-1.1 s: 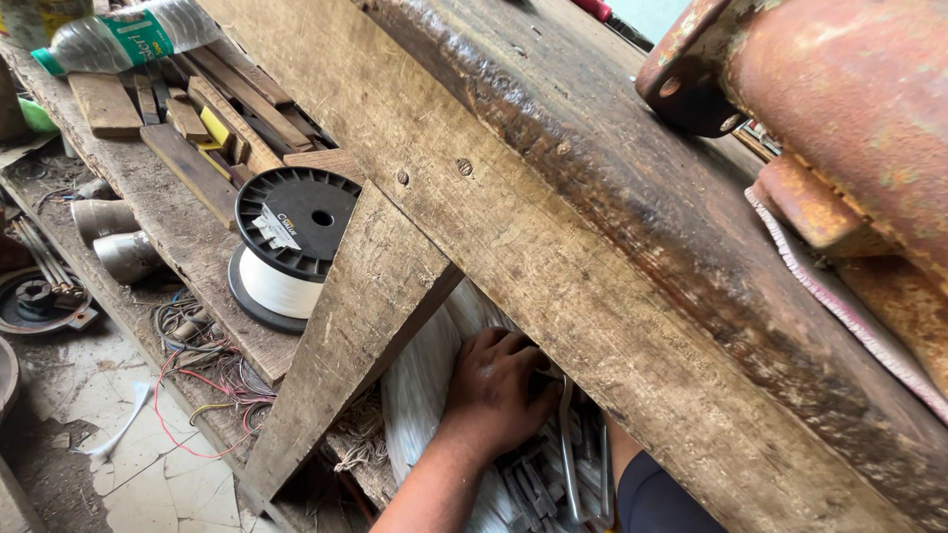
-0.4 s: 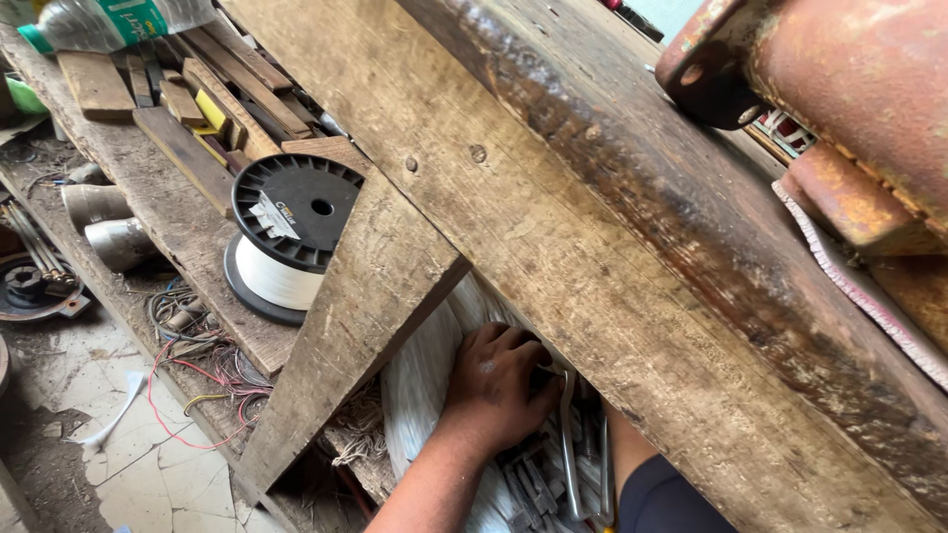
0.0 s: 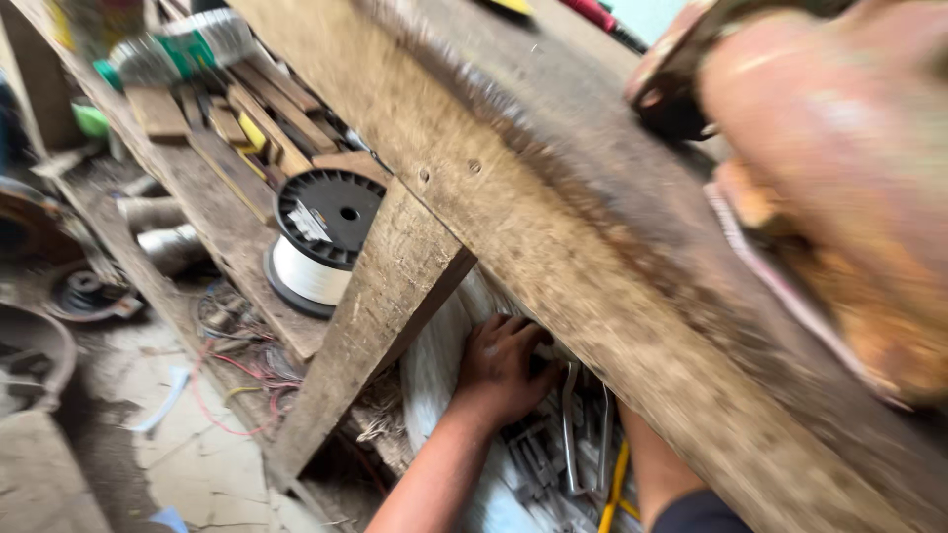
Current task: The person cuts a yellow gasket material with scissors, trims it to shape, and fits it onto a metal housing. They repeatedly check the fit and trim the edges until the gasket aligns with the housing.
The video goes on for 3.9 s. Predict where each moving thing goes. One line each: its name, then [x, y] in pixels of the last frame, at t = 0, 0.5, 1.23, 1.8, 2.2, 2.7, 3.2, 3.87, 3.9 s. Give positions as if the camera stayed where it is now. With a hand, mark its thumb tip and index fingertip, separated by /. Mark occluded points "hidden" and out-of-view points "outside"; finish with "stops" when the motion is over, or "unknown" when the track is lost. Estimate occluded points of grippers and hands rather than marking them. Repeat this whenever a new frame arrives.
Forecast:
small steel open-ended wrench: hidden [528, 390] outside outside outside outside outside [921, 184] [918, 188]
left hand: [563, 368]/[551, 336] [550, 409]/[540, 385] [486, 509]/[522, 479] [569, 505]/outside unknown
right hand: [595, 318]/[600, 302] [522, 392]/[516, 369] outside/[509, 487] outside outside unknown

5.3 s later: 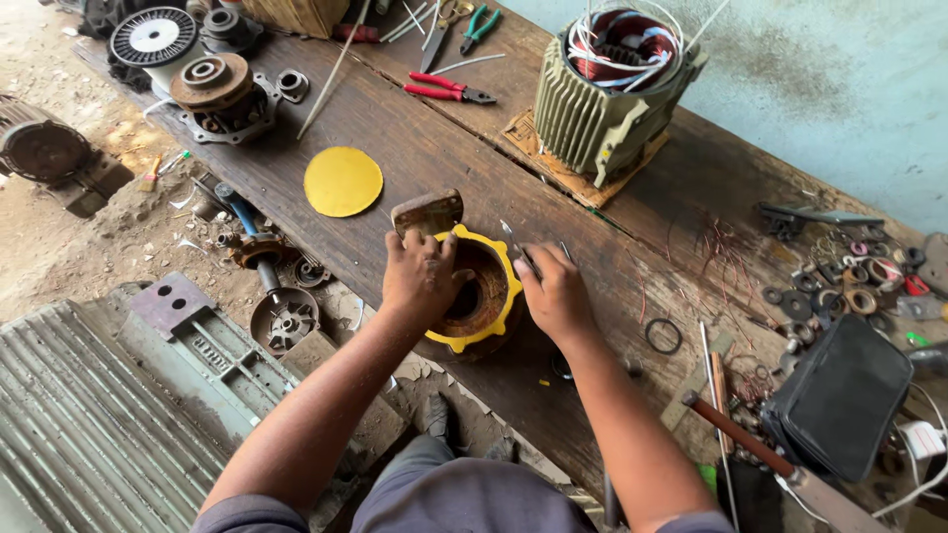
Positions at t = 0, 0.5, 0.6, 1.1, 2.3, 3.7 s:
small steel open-ended wrench: [523, 256] [484, 239] [480, 240] [479, 243] [490, 248] [480, 241]
large black-handled scissors: [567, 266] [539, 283] stops
left hand: [473, 276]/[448, 230] [475, 282]/[455, 247] [481, 285]/[454, 235] [478, 300]/[455, 237] [483, 307]/[456, 237] [473, 310]/[459, 240]
right hand: [518, 260]/[524, 245] [489, 252]/[483, 229] [489, 255]/[482, 233] [490, 267]/[485, 243] [497, 264]/[494, 242] [490, 270]/[484, 243]

